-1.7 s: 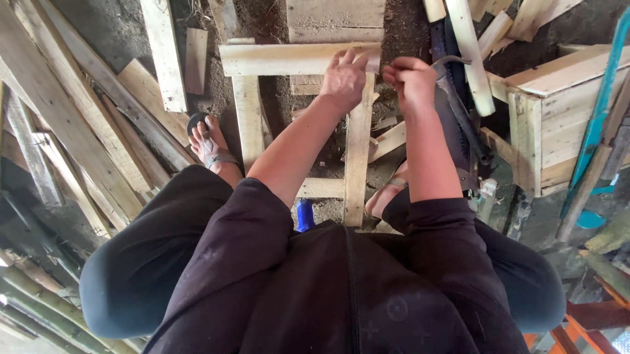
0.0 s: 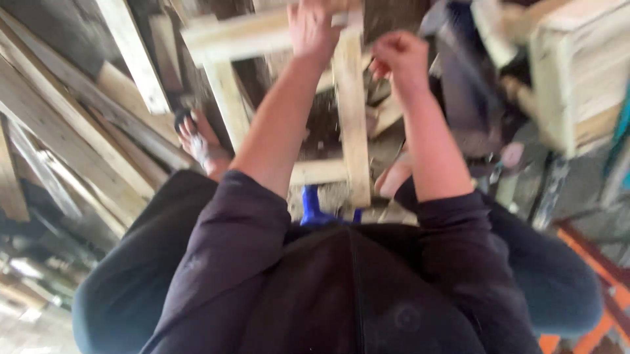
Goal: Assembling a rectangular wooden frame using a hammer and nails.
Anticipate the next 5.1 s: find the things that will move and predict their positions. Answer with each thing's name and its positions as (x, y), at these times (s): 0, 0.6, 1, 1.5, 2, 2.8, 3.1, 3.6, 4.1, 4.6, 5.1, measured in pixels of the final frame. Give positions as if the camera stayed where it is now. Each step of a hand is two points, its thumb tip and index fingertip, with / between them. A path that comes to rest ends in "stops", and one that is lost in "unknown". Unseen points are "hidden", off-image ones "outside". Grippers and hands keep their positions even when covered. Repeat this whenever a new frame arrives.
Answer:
claw hammer: (463, 64) (463, 64) (463, 64) (463, 64) (463, 64) (463, 64) (463, 64) (463, 64) (463, 64) (451, 33) (391, 4)
rectangular wooden frame: (271, 37) (261, 25) stops
left hand: (343, 17)/outside (336, 14)/outside (338, 18)/(339, 1) (340, 16)/outside (337, 9)/outside (336, 7)/(335, 5) stops
right hand: (377, 45)/(378, 45) (354, 4)/(350, 3) outside (348, 4)/outside (347, 1)/outside (342, 5)/(343, 4) (351, 6)/(351, 6) (363, 8)/outside (396, 47)/(387, 40) (453, 55)/(468, 40) (396, 33)/(410, 2)

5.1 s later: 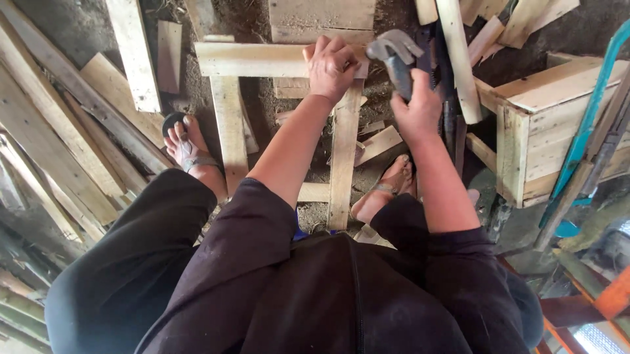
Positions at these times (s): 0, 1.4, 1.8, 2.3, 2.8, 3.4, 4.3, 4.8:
claw hammer: (401, 75) (386, 81) (386, 81) (387, 89) (385, 91) (392, 82) (387, 92) (380, 80)
left hand: (358, 65)/(353, 63) (355, 66)/(355, 58) (352, 63)/(355, 54) (349, 68)/(349, 49) stops
right hand: (398, 95)/(414, 74) (388, 97)/(398, 74) (386, 99)/(399, 75) (385, 104)/(397, 82) (383, 102)/(392, 81) (386, 91)/(395, 79) (385, 101)/(396, 87) (381, 95)/(391, 80)

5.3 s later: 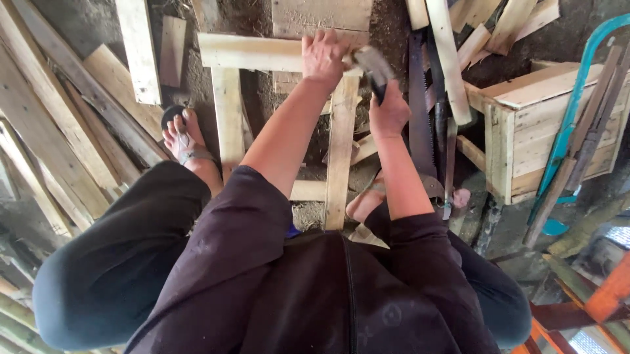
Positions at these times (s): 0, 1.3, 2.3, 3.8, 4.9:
claw hammer: (376, 75) (399, 94) (378, 86) (419, 97) (419, 97)
left hand: (349, 69)/(347, 49) (358, 51)/(351, 45) (336, 50)/(329, 35) (188, 32)/(190, 28) (196, 66)/(206, 71)
right hand: (376, 91)/(388, 83) (386, 108)/(399, 108) (369, 99)/(379, 78) (385, 93)/(384, 86) (385, 99)/(385, 95)

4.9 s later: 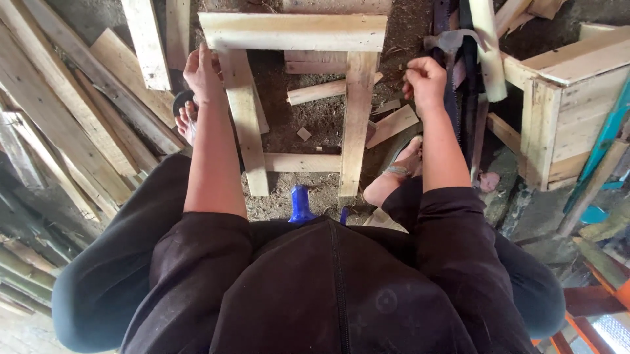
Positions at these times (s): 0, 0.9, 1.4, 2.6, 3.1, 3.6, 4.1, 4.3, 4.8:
rectangular wooden frame: (292, 32) (297, 23) outside hidden (618, 101) outside (370, 84) (387, 2) (359, 47)
left hand: (203, 45)/(214, 50) (205, 33)/(213, 37) outside (49, 326)/(41, 303) (135, 177)/(105, 138) outside outside (273, 1)/outside (280, 44)/(275, 22)
right hand: (409, 73)/(409, 69) (366, 111)/(366, 108) (499, 63)/(499, 77) (613, 290)/outside (588, 190)/(596, 187) (507, 123)/(510, 115) (456, 115)/(456, 114) (425, 123)/(427, 121) (396, 137)/(394, 139)

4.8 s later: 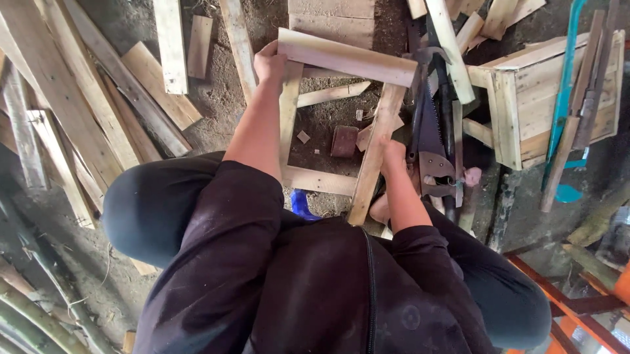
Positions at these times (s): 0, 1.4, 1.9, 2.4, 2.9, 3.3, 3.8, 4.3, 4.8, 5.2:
claw hammer: (423, 79) (423, 79) (423, 79) (423, 79) (423, 79) (423, 79) (423, 79) (424, 81) (432, 78) (358, 59)
left hand: (284, 55)/(280, 38) (285, 57)/(284, 47) (283, 56)/(282, 43) (287, 52)/(293, 35) (290, 50)/(295, 37) (290, 46)/(293, 37) (294, 46)/(296, 40) (297, 50)/(291, 48) stops
right hand: (382, 136)/(381, 140) (391, 135)/(395, 135) (329, 55)/(325, 51) (311, 42)/(310, 40) (301, 39)/(305, 40) (296, 40)/(301, 42) (299, 46)/(305, 45) (413, 96)/(420, 93) (417, 112)/(431, 110) (357, 99)/(366, 93)

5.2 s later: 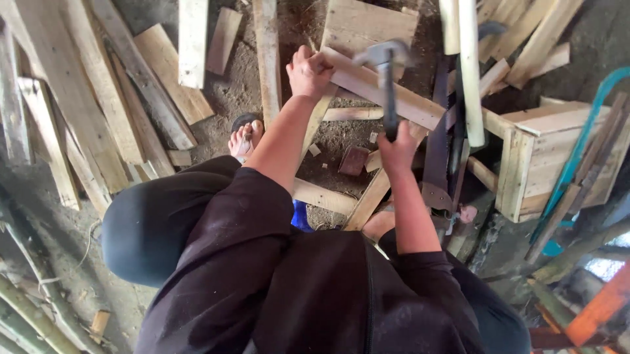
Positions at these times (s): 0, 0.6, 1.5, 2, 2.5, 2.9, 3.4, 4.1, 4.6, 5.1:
claw hammer: (388, 87) (367, 95) (401, 89) (364, 95) (367, 96) (367, 95) (372, 93) (374, 78) (434, 106) (375, 74)
rectangular wooden frame: (379, 88) (383, 91) (380, 88) (382, 91) (382, 90) (383, 90) (385, 90) (386, 90) (388, 94) (395, 93)
left hand: (332, 72)/(327, 67) (333, 69)/(327, 69) (325, 70)/(328, 62) (323, 70)/(315, 72) (324, 70)/(315, 71) (324, 70)/(314, 71) (324, 69)/(314, 71) (325, 68)/(315, 70) (334, 80)/(319, 78) (346, 76)/(334, 76)
right hand: (383, 134)/(393, 130) (371, 129)/(378, 123) (385, 126)/(394, 125) (367, 131)/(375, 128) (368, 131)/(375, 125) (367, 129)/(373, 125) (372, 127)/(378, 124) (375, 125)/(384, 120) (412, 147)/(421, 149) (381, 118)/(397, 118)

